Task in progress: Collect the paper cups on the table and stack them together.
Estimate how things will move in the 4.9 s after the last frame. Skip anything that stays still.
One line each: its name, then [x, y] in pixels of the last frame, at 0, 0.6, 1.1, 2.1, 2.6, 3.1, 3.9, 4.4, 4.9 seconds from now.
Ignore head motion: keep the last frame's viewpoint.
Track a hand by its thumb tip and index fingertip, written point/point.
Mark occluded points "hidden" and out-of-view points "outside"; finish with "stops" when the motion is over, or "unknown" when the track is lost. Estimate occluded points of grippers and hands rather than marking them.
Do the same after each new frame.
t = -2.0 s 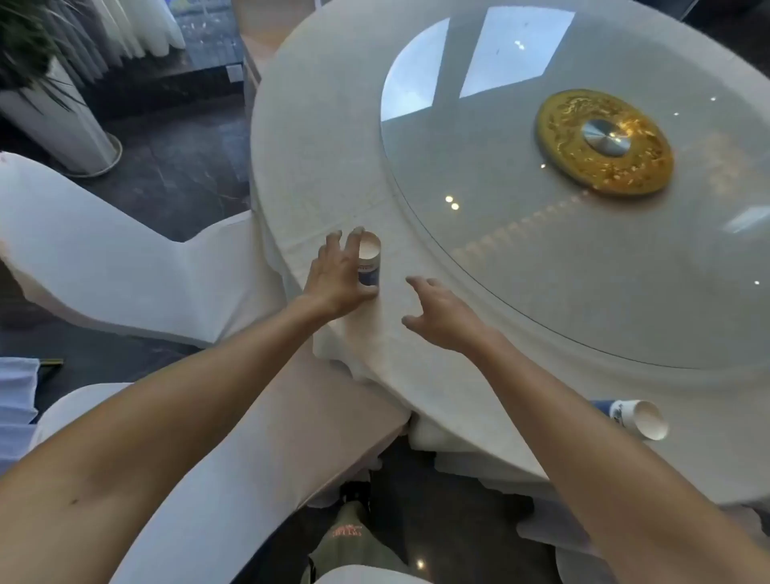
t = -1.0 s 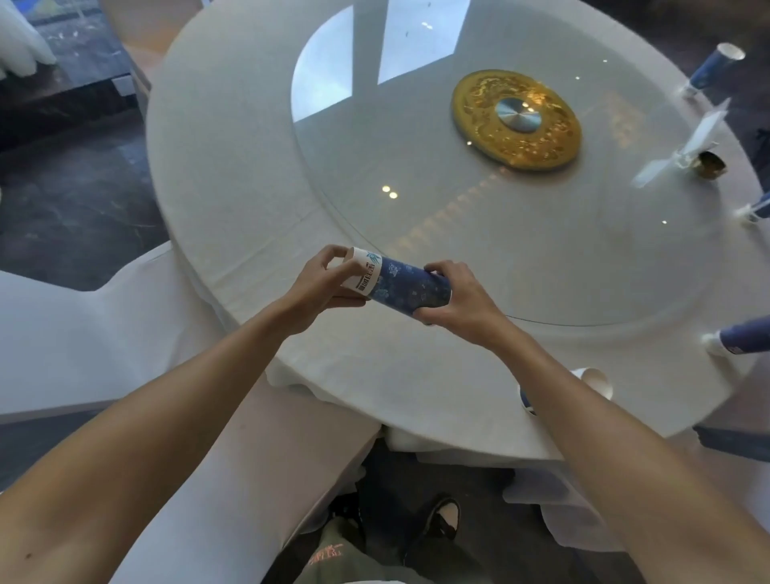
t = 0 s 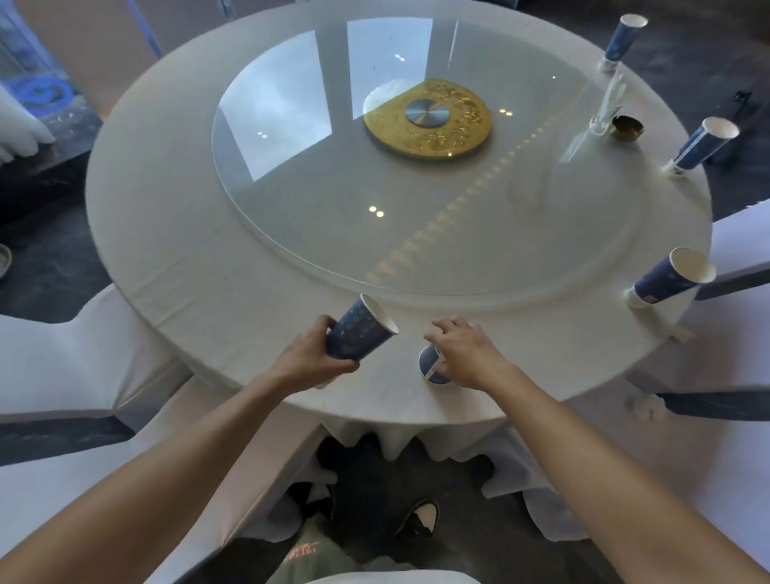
blue paper cup: [356, 334] [425, 323] [511, 319] [636, 324] [623, 335] [675, 356] [684, 405] [638, 397] [665, 418]
blue paper cup: [436, 364] [511, 360] [620, 279] [662, 312] [646, 322] [701, 345] [701, 398] [648, 390] [677, 411]
blue paper cup: [668, 278] [668, 278] [668, 278] [648, 275] [627, 288] [689, 327] [641, 412] [605, 400] [619, 415]
crumpled white tissue: [647, 407] [647, 407] [647, 407] [647, 407] [647, 407] [647, 407] hidden hidden [675, 425]
left hand: [355, 363]/[341, 331] [423, 351]/[410, 323] [503, 345]/[498, 315] [645, 357]/[622, 319] [633, 365]/[605, 328] [683, 387]/[654, 355] [688, 430]/[670, 392] [645, 417]/[621, 383] [677, 447]/[647, 408]
right hand: [439, 365]/[430, 337] [520, 393]/[535, 367] [575, 304]/[611, 286] [684, 280]/[700, 239] [669, 293]/[679, 257] outside [719, 368]/[703, 368] [646, 430]/[637, 405] [686, 428]/[690, 431]

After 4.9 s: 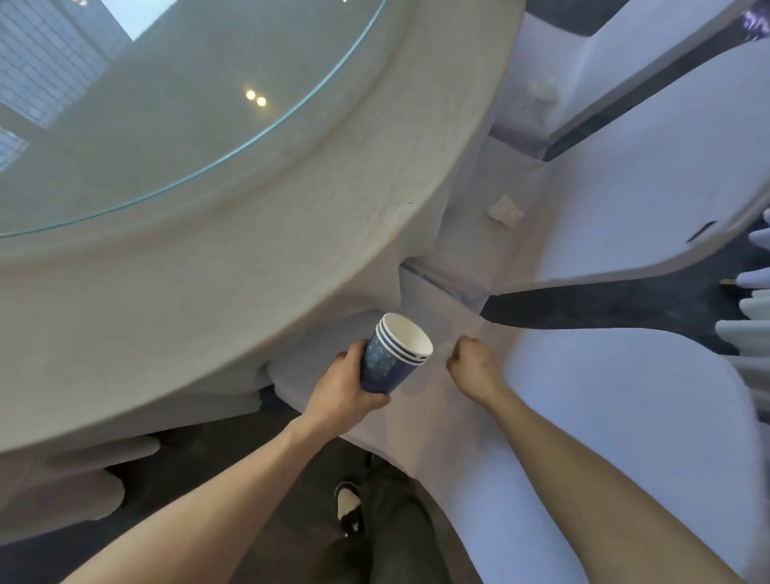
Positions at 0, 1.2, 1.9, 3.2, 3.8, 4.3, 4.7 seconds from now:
blue paper cup: [390, 360] [720, 386] [538, 204] [534, 145] outside outside outside
blue paper cup: [396, 350] [733, 341] [539, 192] [532, 136] outside outside outside
blue paper cup: [403, 341] outside [576, 162] [554, 100] outside outside outside
crumpled white tissue: [505, 212] [505, 212] [505, 212] [549, 102] outside hidden hidden
left hand: [390, 401]/[373, 347] [762, 450]/[688, 347] [582, 223]/[515, 214] [570, 151]/[515, 151] outside outside [620, 6]/[572, 9]
right hand: [451, 354]/[458, 357] outside [599, 129]/[565, 112] [545, 98]/[555, 104] outside outside outside

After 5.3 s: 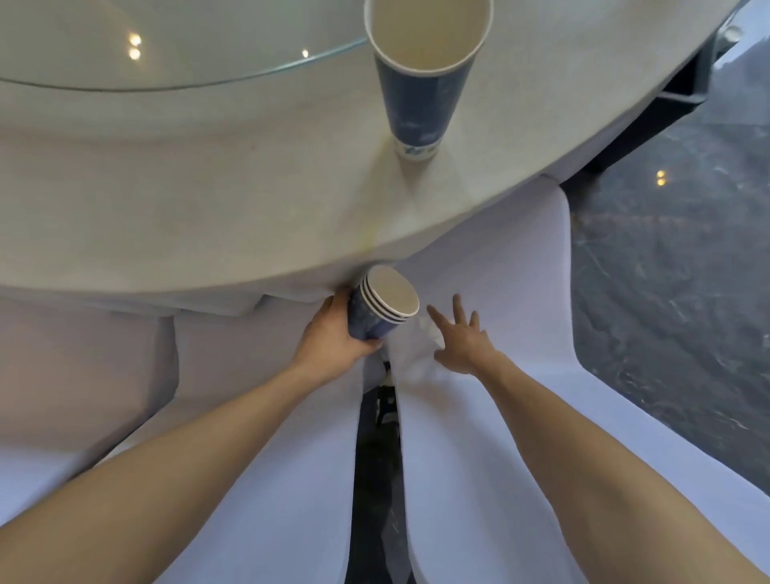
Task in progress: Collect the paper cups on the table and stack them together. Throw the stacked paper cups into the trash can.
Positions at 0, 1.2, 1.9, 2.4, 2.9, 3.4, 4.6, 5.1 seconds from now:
blue paper cup: [375, 309] [429, 280] [373, 280] [363, 248] [276, 226] [288, 105] outside outside
blue paper cup: [383, 301] [442, 264] [379, 262] [369, 226] [278, 204] [281, 63] outside outside
blue paper cup: [390, 294] [455, 252] [390, 248] [376, 206] [282, 178] outside outside outside
blue paper cup: [423, 75] [423, 75] [423, 75] [423, 75] [423, 75] [488, 214] outside outside
crumpled white tissue: [433, 331] [478, 213] [395, 242] hidden hidden hidden hidden hidden
left hand: [386, 340]/[360, 297] [451, 344]/[411, 260] [400, 339]/[353, 258] [393, 307]/[339, 234] [315, 286]/[249, 224] [345, 151]/[249, 79] outside outside
right hand: [445, 353]/[433, 307] [475, 224]/[481, 227] [431, 238]/[385, 248] [365, 106]/[385, 195] [373, 109]/outside [462, 227]/[529, 85] outside outside

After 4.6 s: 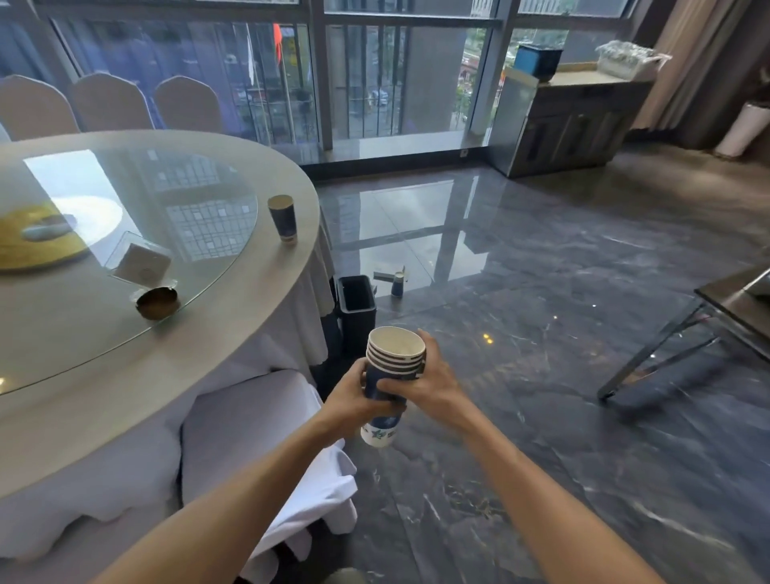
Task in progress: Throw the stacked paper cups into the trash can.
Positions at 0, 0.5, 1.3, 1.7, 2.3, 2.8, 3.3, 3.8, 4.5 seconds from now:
blue paper cup: [391, 373] [367, 336] [291, 282] [272, 234] [254, 216] [250, 171] [295, 157] [326, 176] [338, 189]
blue paper cup: [392, 365] [367, 328] [290, 278] [271, 230] [249, 212] [245, 166] [291, 153] [325, 174] [338, 188]
blue paper cup: [395, 350] [369, 315] [290, 273] [268, 224] [242, 205] [237, 158] [285, 145] [324, 169] [338, 187]
blue paper cup: [385, 400] [365, 351] [293, 292] [275, 240] [258, 221] [255, 175] [299, 164] [327, 180] [338, 191]
blue paper cup: [284, 218] [284, 218] [284, 218] [284, 218] [284, 218] [292, 209] [321, 200] [331, 193] [340, 199]
left hand: [400, 409]/[385, 368] [386, 351]/[364, 326] [313, 289]/[289, 281] [291, 235]/[264, 233] [266, 211]/[238, 215] [258, 163]/[231, 168] [302, 151]/[282, 155] [324, 160]/[321, 173] [333, 190]/[332, 192]
right hand: [382, 389]/[411, 339] [358, 312]/[369, 294] [283, 278]/[284, 262] [277, 208]/[275, 202] [276, 211]/[272, 183] [284, 202]/[284, 189] [308, 190]/[311, 176] [320, 180]/[327, 168] [343, 188]/[342, 185]

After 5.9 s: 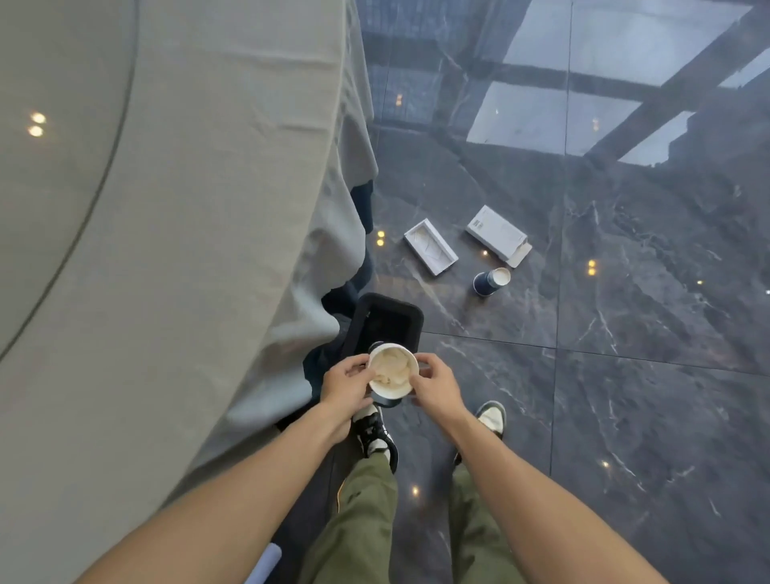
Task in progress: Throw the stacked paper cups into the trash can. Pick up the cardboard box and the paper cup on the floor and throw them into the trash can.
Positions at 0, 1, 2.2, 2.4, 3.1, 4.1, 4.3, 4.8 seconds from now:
white cardboard box with flap: [498, 235] [498, 235] [498, 235] [498, 235] [498, 235] [499, 201] [491, 196] [472, 208]
white open cardboard tray: [431, 247] [431, 247] [431, 247] [431, 247] [431, 247] [455, 217] [463, 206] [447, 208]
left hand: [375, 374]/[374, 360] [442, 312]/[425, 296] [576, 172]/[513, 180] [548, 178]/[495, 187] [484, 213]/[452, 229] [457, 208]/[442, 217] [468, 192]/[463, 205] [466, 204]/[459, 205]
right hand: [412, 381]/[406, 366] [485, 321]/[486, 305] [635, 193]/[658, 159] [613, 195]/[632, 165] [521, 225]/[529, 209] [506, 196]/[511, 202] [497, 189]/[501, 196] [497, 217]/[495, 233]

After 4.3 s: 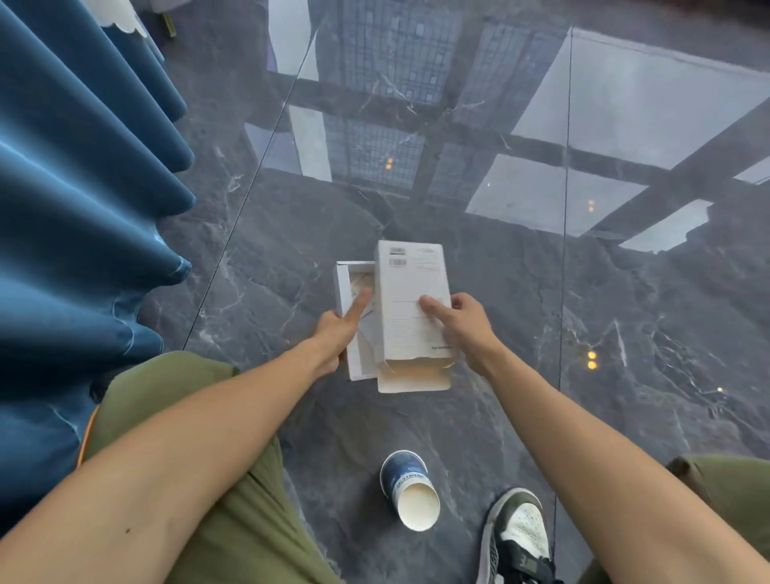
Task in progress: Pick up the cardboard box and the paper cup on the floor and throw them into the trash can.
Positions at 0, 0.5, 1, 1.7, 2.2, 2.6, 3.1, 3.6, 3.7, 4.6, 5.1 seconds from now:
blue paper cup: [410, 489] [410, 489] [412, 492] [551, 487] hidden hidden hidden hidden hidden hidden hidden
white cardboard box with flap: [413, 307] [377, 326] [397, 332] [348, 399] hidden hidden hidden hidden hidden hidden hidden
white open cardboard tray: [359, 319] [327, 321] [350, 324] [185, 366] hidden hidden hidden hidden hidden hidden hidden
left hand: [367, 294]/[359, 317] [361, 318]/[355, 316] [382, 322]/[365, 319] [292, 376]/[242, 356] unknown
right hand: [423, 297]/[435, 308] [426, 349]/[425, 376] [388, 478]/[412, 494] [521, 447]/[567, 461] unknown

